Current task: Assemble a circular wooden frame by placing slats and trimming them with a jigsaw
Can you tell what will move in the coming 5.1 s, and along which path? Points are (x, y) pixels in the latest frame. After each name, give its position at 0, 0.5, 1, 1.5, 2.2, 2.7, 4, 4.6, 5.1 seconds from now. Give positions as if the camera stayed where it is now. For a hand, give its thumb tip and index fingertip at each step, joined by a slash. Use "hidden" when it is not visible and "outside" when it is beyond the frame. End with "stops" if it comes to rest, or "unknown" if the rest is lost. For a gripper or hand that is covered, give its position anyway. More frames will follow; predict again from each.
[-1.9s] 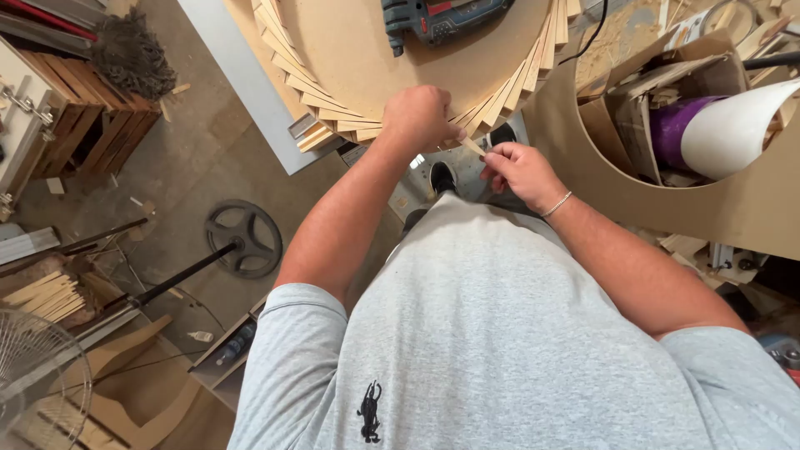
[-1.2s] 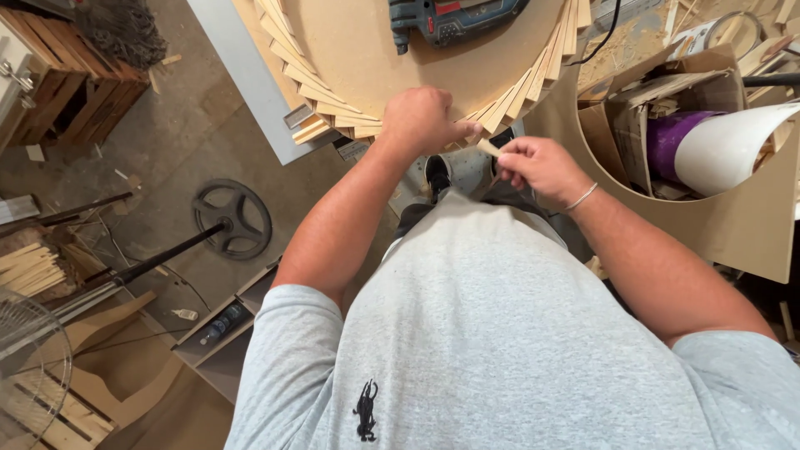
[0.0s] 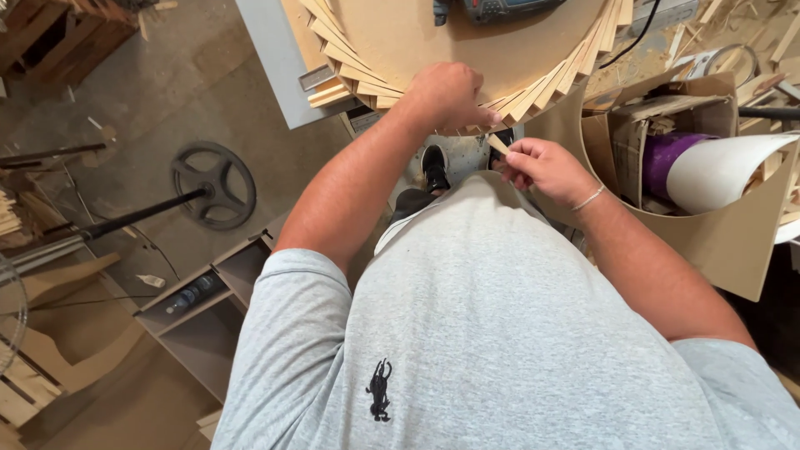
small wooden slat: (499, 145) (491, 132) (497, 140) outside (485, 95) (419, 150) (443, 134) outside hidden
left hand: (502, 120)/(466, 104) (481, 125)/(468, 100) (481, 125)/(466, 100) (479, 131)/(466, 106) (390, 124)/(369, 106) (403, 137)/(404, 86) (421, 127)/(399, 88) (426, 134)/(404, 90) (433, 127)/(412, 81)
right hand: (506, 156)/(503, 164) (493, 141)/(499, 154) (505, 149)/(503, 159) outside (500, 118)/(493, 124) (424, 167)/(425, 171) (442, 150)/(444, 162) outside unknown

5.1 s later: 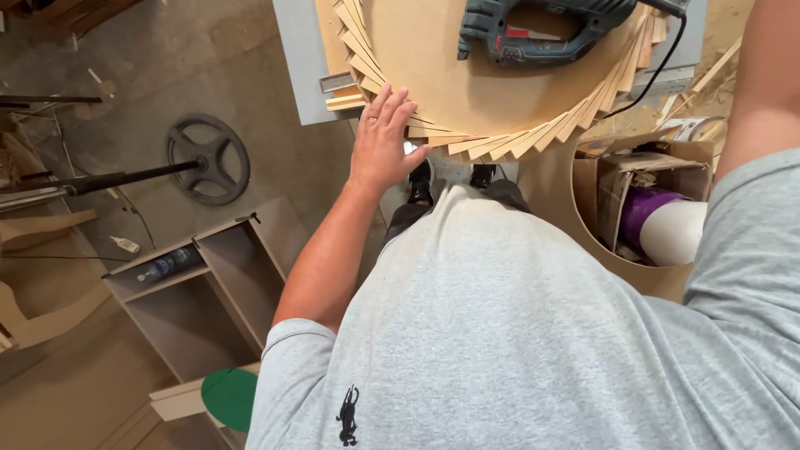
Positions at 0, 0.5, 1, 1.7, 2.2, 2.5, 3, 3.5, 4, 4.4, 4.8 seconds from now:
blue-gray corded jigsaw: (540, 22) (497, 27) (497, 36) (501, 36) (505, 37) (628, 110) (595, 251) (536, 225) (533, 211) stops
left hand: (429, 154)/(416, 110) (429, 149)/(417, 109) (433, 148)/(419, 107) (431, 151)/(421, 109) (432, 151)/(419, 107) (430, 153)/(419, 108) (464, 170)/(462, 127) (476, 178)/(470, 120) (478, 175)/(467, 120) stops

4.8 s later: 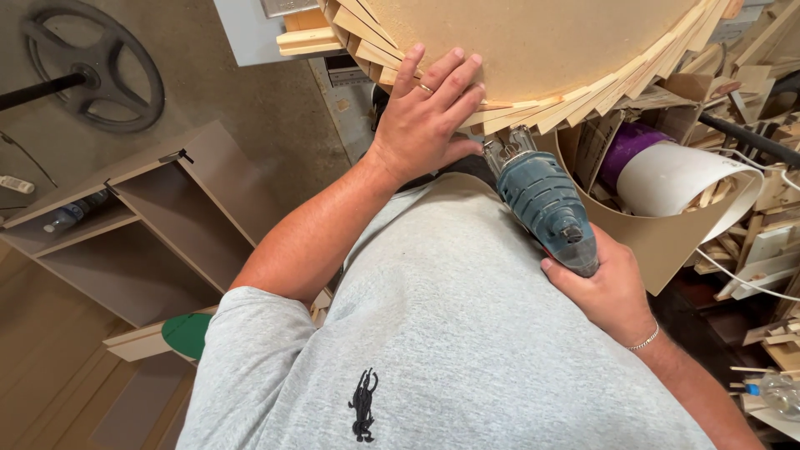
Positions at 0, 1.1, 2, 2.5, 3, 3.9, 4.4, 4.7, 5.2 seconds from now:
blue-gray corded jigsaw: (545, 206) (544, 203) (544, 202) (543, 200) (543, 199) (542, 195) (559, 233) (568, 250) (554, 261)
left hand: (485, 154)/(477, 93) (467, 113)/(476, 91) (481, 100)/(476, 93) (472, 95)/(475, 92) (474, 96)/(475, 94) (481, 98)/(476, 94) (459, 122)/(482, 97) (450, 146)/(477, 95) (412, 132)/(393, 82)
right hand: (546, 264)/(556, 252) (548, 263)/(558, 254) (547, 260)/(554, 249) (547, 259)/(555, 247) (545, 257)/(554, 243) (545, 253)/(555, 241) (554, 286)/(567, 262) (554, 283)/(563, 268) (539, 283)/(538, 273)

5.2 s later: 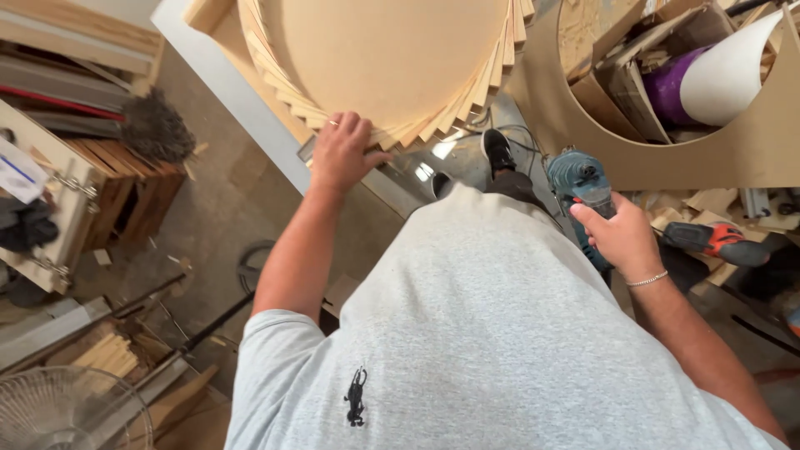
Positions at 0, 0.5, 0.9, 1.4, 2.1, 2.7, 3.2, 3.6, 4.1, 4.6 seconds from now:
blue-gray corded jigsaw: (580, 184) (545, 190) (537, 186) (560, 145) (567, 57) (539, 41) (528, 59) (530, 50) stops
left hand: (395, 157)/(364, 136) (426, 154)/(389, 141) (428, 152)/(389, 138) (434, 147)/(398, 134) (470, 115)/(442, 94) (498, 13)/outside (497, 8)/outside (496, 9)/outside (494, 16)/outside (494, 18)/outside
right hand: (578, 209)/(580, 205) (536, 213)/(555, 208) (530, 211)/(550, 202) (551, 170)/(569, 166) (568, 86)/(583, 85) (536, 78)/(551, 72) (526, 95)/(539, 86) (527, 82)/(543, 72) (523, 80)/(538, 72) (526, 86)/(533, 77)

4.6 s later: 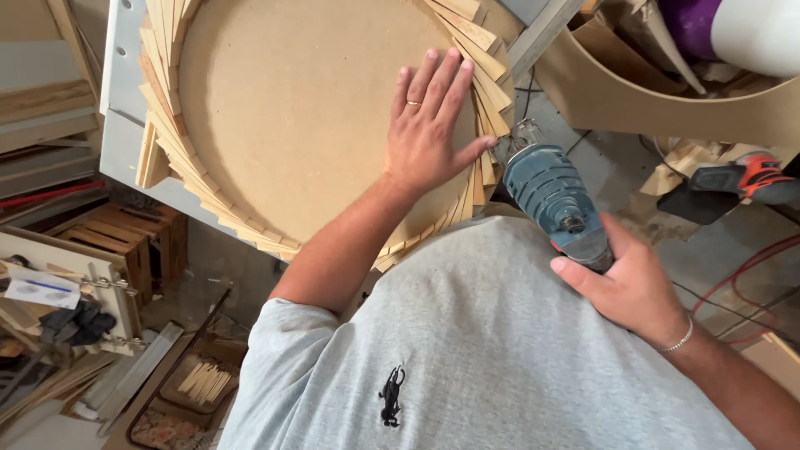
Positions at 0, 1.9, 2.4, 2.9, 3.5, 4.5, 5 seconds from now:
blue-gray corded jigsaw: (555, 200) (563, 195) (551, 200) (546, 205) stops
right hand: (560, 262)/(564, 233) (571, 259)/(581, 231) (555, 261)/(561, 229) (547, 266)/(557, 245) (538, 272)/(555, 253) stops

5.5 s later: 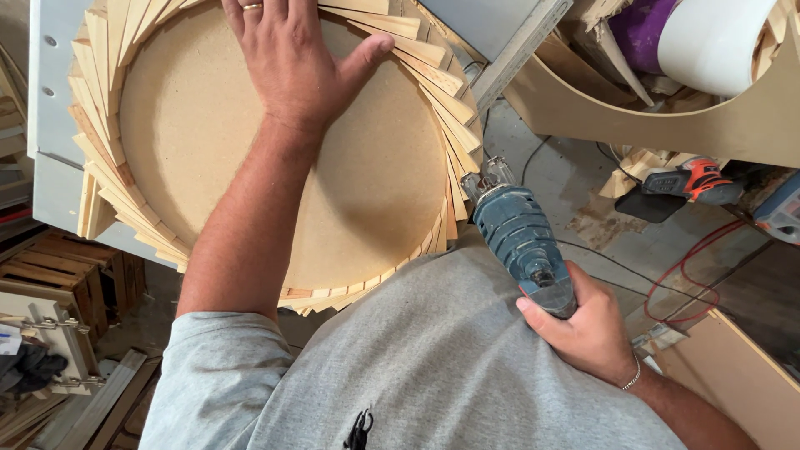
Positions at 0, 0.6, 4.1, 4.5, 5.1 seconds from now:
blue-gray corded jigsaw: (521, 241) (523, 239) (522, 225) (544, 238) (592, 236)
right hand: (525, 303)/(533, 285) (528, 300)/(534, 281) (531, 289)/(541, 274) (550, 297)/(561, 272) (592, 279)/(595, 260)

